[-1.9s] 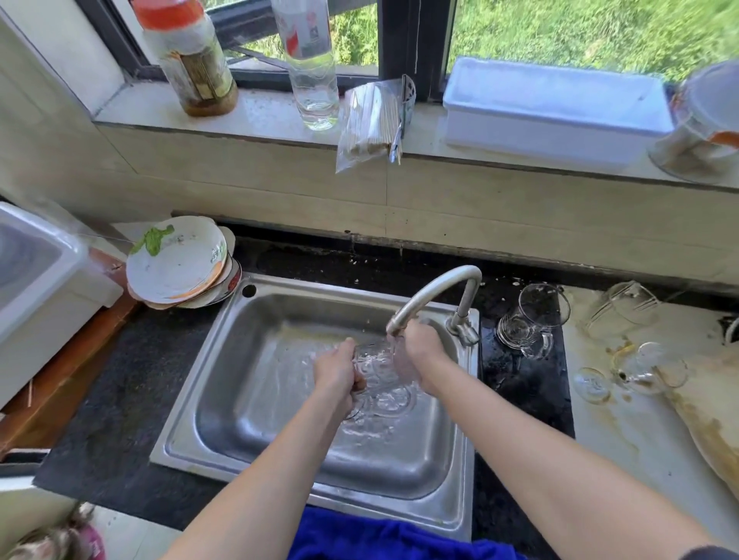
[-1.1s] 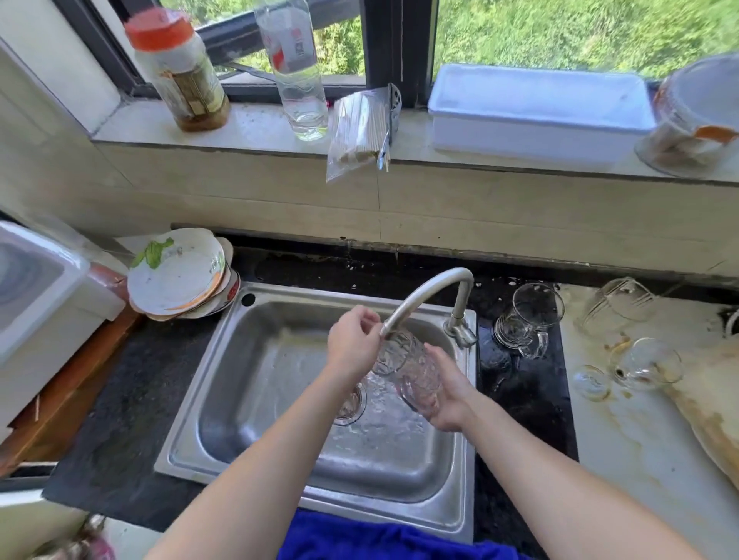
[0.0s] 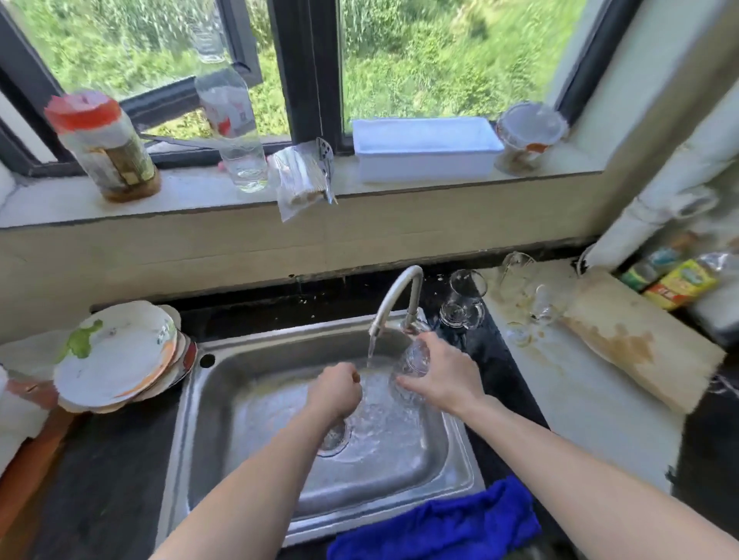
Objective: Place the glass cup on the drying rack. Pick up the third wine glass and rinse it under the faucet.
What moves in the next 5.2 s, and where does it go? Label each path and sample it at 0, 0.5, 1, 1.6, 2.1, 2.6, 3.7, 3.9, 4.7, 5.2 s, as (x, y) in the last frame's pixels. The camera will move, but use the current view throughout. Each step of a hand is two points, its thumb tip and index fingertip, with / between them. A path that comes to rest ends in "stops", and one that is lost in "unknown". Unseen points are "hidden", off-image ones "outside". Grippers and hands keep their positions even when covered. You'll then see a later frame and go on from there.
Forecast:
clear textured glass cup: (411, 372) outside outside hidden hidden hidden hidden hidden hidden hidden
left hand: (351, 383)/(357, 383) (550, 406)/(550, 412) outside unknown
right hand: (393, 377)/(413, 342) (722, 446)/outside unknown

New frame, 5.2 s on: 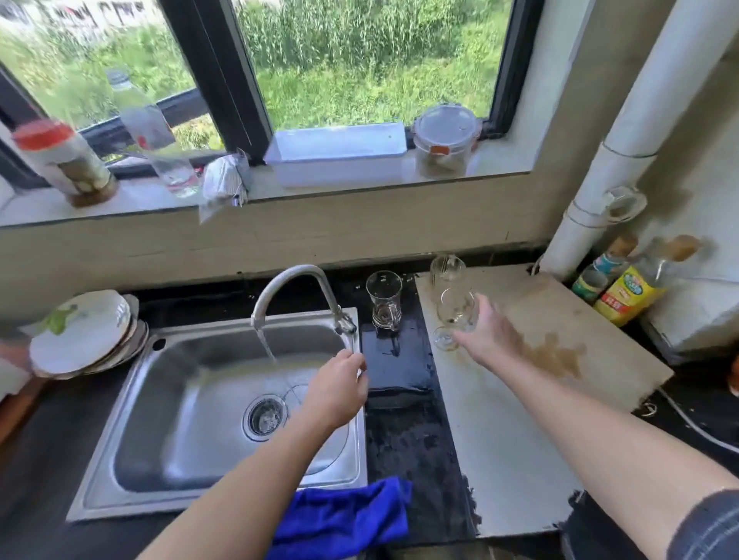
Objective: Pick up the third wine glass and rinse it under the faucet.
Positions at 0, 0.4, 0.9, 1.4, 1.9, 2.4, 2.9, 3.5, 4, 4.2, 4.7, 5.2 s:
stemmed wine glass: (454, 315) (445, 299) (306, 347) (246, 379) (240, 366) (238, 364) (233, 362) (235, 360) (212, 343) (223, 345) (248, 339) (245, 331)
left hand: (363, 367)/(363, 363) (358, 367)/(359, 366) (285, 399)/(290, 408) (258, 420)/(265, 420) (259, 404)/(262, 402) (253, 398)/(255, 397) (250, 405)/(254, 408) (245, 400)/(247, 414) (200, 333)/(198, 333) (208, 352)/(210, 349) (262, 360)/(268, 353) (253, 344)/(256, 338)
right hand: (450, 330)/(475, 295) (431, 312)/(449, 284) (298, 358)/(317, 332) (245, 372)/(281, 368) (254, 371)/(274, 356) (248, 368)/(274, 355) (243, 378)/(252, 350) (246, 353)/(272, 342) (269, 342)/(279, 357) (260, 336)/(266, 350) (280, 360)/(278, 357) (260, 355)/(259, 349)

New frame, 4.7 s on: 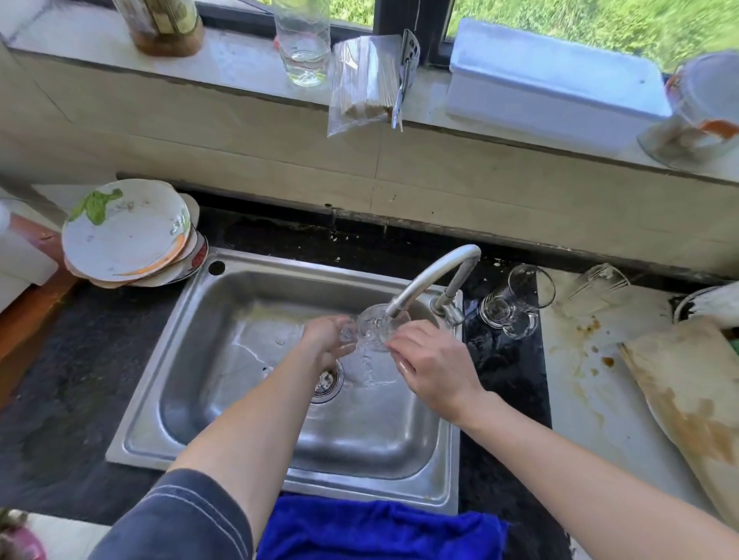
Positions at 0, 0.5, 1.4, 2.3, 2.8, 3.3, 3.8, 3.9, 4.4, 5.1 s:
stemmed wine glass: (375, 328) (369, 318) (355, 340) (371, 346) (363, 340) (354, 348) (369, 330) (368, 325) (377, 331) (364, 334)
left hand: (347, 329)/(355, 322) (338, 306)/(345, 302) (324, 334)/(327, 341) (332, 330)/(339, 330) (317, 340)/(322, 350) (305, 348)/(311, 356) (332, 308)/(335, 300) (317, 305)/(318, 299) (324, 310)/(331, 314) (340, 367)/(335, 364)
right hand: (397, 355)/(392, 350) (371, 341)/(364, 329) (382, 366)/(358, 349) (390, 326)/(372, 338) (360, 336)/(360, 353) (364, 342)/(368, 361) (379, 306)/(367, 321) (375, 304)/(376, 311) (406, 299)/(405, 321) (361, 297)/(362, 299)

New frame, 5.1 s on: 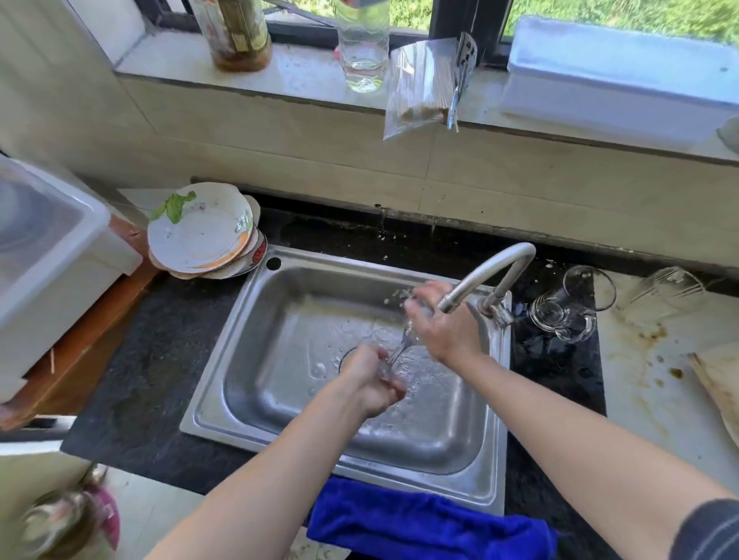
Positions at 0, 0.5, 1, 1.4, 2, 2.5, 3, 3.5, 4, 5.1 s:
stemmed wine glass: (413, 329) (420, 324) (418, 328) (417, 317) (419, 325) (418, 349) (413, 338) (416, 327) (467, 344) (468, 348)
left hand: (388, 360)/(384, 356) (399, 343)/(400, 351) (390, 359)/(391, 365) (383, 332)/(373, 337) (379, 340)/(377, 342) (371, 333)/(365, 339) (375, 323)/(368, 331) (370, 345)/(369, 347) (432, 322)/(430, 321) (415, 296)/(431, 313)
right hand: (412, 293)/(411, 296) (421, 287)/(428, 290) (451, 285)/(444, 294) (438, 275)/(435, 290) (455, 279)/(425, 294) (415, 322)/(425, 345) (411, 305)/(421, 331) (443, 293)/(425, 310) (465, 364)/(481, 325) (461, 364)/(472, 326)

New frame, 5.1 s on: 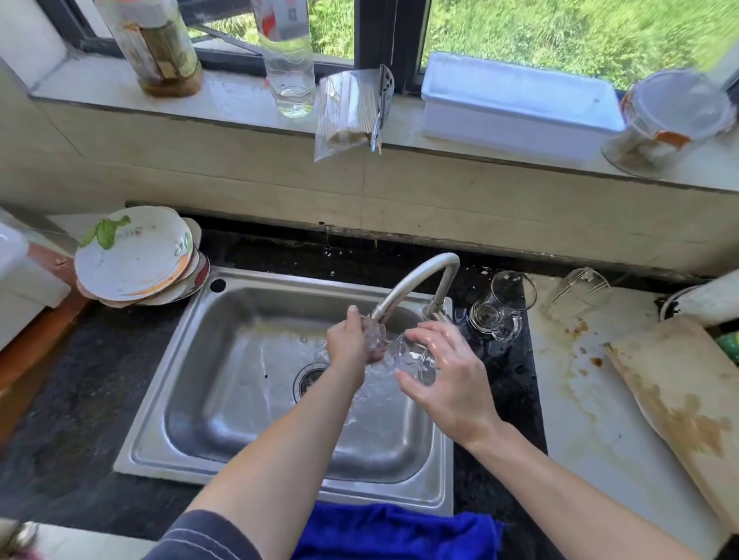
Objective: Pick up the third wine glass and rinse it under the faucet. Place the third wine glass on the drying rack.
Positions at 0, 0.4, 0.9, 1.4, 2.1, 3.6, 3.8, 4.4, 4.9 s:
stemmed wine glass: (406, 354) (417, 349) (416, 376) (412, 375) (358, 344) outside outside hidden hidden
left hand: (357, 308)/(374, 324) (384, 333)/(380, 323) (387, 327)/(392, 334) (395, 320)/(394, 335) (299, 305)/(303, 313) outside outside unknown
right hand: (397, 371)/(405, 333) (432, 333)/(430, 337) (425, 372)/(412, 393) (421, 365)/(407, 389) (344, 339)/(345, 350) outside unknown

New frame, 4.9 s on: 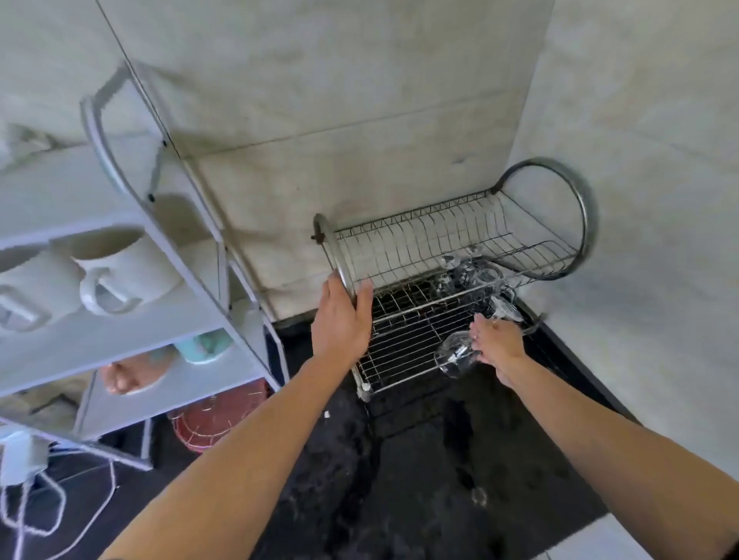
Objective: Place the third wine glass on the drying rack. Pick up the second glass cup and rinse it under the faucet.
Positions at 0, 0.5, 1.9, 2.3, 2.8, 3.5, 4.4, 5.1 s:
stemmed wine glass: (465, 346) (462, 293) hidden hidden hidden hidden hidden hidden
left hand: (364, 279)/(346, 277) (354, 287)/(352, 293) outside unknown
right hand: (475, 316)/(468, 334) (457, 294)/(461, 302) outside outside unknown

